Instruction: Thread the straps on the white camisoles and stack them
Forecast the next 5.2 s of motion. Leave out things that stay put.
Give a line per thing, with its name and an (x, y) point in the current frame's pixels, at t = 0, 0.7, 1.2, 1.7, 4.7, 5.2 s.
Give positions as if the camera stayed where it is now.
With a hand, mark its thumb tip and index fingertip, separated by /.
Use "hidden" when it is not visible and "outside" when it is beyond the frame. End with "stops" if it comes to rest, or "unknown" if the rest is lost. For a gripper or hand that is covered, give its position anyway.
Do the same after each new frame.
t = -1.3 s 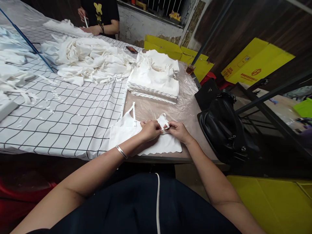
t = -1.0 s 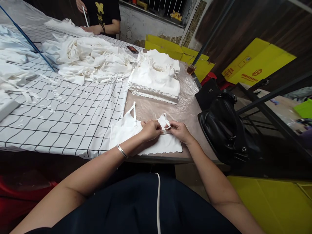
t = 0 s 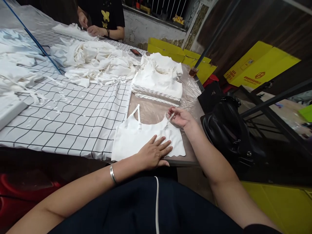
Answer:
white camisole: (147, 138) (152, 142) (165, 113) (166, 68) (161, 82) (161, 82)
white camisole: hidden hidden hidden hidden outside (162, 130)
left hand: (169, 166)/(172, 149) (119, 139)/(113, 144) (129, 98)/(124, 97) unknown
right hand: (170, 109)/(172, 109) (177, 144)/(182, 146) (195, 104)/(198, 105) (186, 75)/(191, 73) (176, 125)/(181, 117) (175, 103)/(174, 104)

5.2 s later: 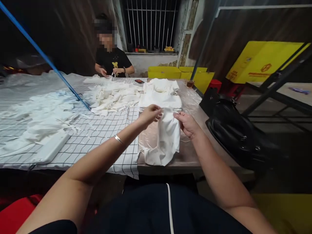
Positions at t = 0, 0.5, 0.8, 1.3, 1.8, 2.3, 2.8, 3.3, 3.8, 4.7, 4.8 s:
white camisole: (166, 138) (179, 143) (172, 140) (175, 141) (172, 140) (171, 139) (167, 140) (173, 131) (177, 126) (134, 158) (138, 152)
left hand: (162, 112)/(161, 113) (160, 136)/(158, 141) (151, 126)/(149, 130) (156, 132)/(152, 131) (158, 129)/(158, 132) (159, 135)/(155, 134) (136, 131)/(138, 131) (164, 113)/(168, 108) (185, 110)/(182, 108) (111, 150)/(119, 143) (113, 140)/(119, 136)
right hand: (171, 114)/(172, 115) (196, 124)/(197, 126) (197, 126)/(198, 127) (195, 128)/(196, 128) (175, 147)/(175, 147) (180, 147)/(180, 149) (195, 140)/(195, 144) (181, 111)/(186, 116) (188, 98)/(183, 100) (161, 153)/(166, 152) (166, 139)/(172, 139)

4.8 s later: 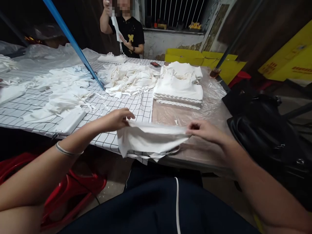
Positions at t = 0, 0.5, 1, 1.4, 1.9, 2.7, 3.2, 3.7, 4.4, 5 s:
white camisole: (152, 139) (196, 77) (180, 136) (180, 133) (178, 135) (181, 131) (182, 141) (183, 145) (183, 144) (182, 148)
left hand: (128, 123)/(134, 120) (161, 68)/(162, 71) (159, 145)/(157, 140) (165, 138)/(164, 140) (140, 132)/(142, 134) (151, 132)/(154, 131) (149, 149)/(152, 149) (171, 151)/(173, 141) (176, 150)/(175, 142) (172, 126)/(176, 128)
right hand: (184, 132)/(189, 132) (232, 94)/(244, 97) (208, 152)/(204, 148) (211, 144)/(208, 144) (212, 147)/(214, 143) (216, 143)/(217, 145) (217, 157)/(220, 155) (181, 119)/(178, 118) (188, 109)/(198, 108) (175, 137)/(177, 135)

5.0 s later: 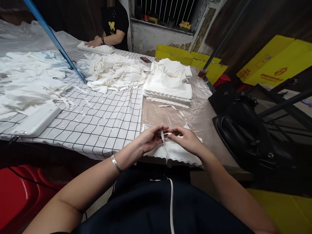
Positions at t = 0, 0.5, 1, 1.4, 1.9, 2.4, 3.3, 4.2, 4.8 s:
white camisole: (172, 148) (170, 143) (169, 141) (167, 143) (167, 145) (167, 145) (169, 146) (166, 143) (166, 144)
left hand: (162, 125)/(166, 128) (152, 117)/(156, 118) (166, 109)/(169, 109) (162, 102)/(164, 106) (160, 136)/(158, 132) (161, 136)/(158, 134) (161, 134)/(159, 137) (156, 154)/(154, 142) (160, 128)/(161, 126)
right hand: (165, 138)/(167, 135) (173, 152)/(169, 159) (166, 140)/(161, 145) (163, 131)/(160, 137) (165, 123)/(167, 122) (165, 126)/(167, 126) (163, 132)/(166, 133) (150, 105)/(152, 108) (191, 131)/(189, 134)

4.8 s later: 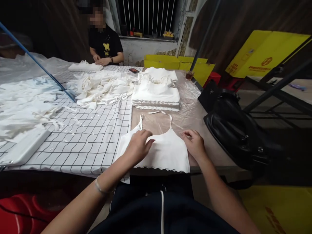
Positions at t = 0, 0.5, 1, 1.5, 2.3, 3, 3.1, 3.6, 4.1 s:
left hand: (148, 136)/(150, 134) (176, 119)/(176, 121) unknown
right hand: (181, 135)/(180, 137) (163, 147)/(163, 146) (162, 147)/(163, 146) (164, 146)/(163, 145) (168, 137)/(168, 137) (197, 108)/(197, 109) (190, 109)/(190, 110) (189, 118)/(182, 118) (182, 119)/(183, 121)

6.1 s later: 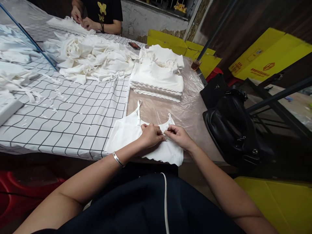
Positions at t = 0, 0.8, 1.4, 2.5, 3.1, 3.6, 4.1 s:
white camisole: (146, 141) (147, 141) (151, 139) (168, 51) (154, 77) stops
small black handbag: (214, 90) (214, 90) (214, 90) (214, 90) (215, 93) (215, 95) (213, 97)
left hand: (164, 138)/(158, 141) (164, 139)/(161, 139) (130, 133)/(125, 126) (135, 40)/(134, 36) (188, 73)/(191, 71) (215, 88)/(224, 87) (210, 87)/(213, 89)
right hand: (164, 132)/(168, 134) (166, 125)/(171, 122) (181, 112)/(185, 115) (192, 57)/(199, 54) (237, 59)/(235, 64) (221, 88)/(225, 86) (226, 91)/(224, 87)

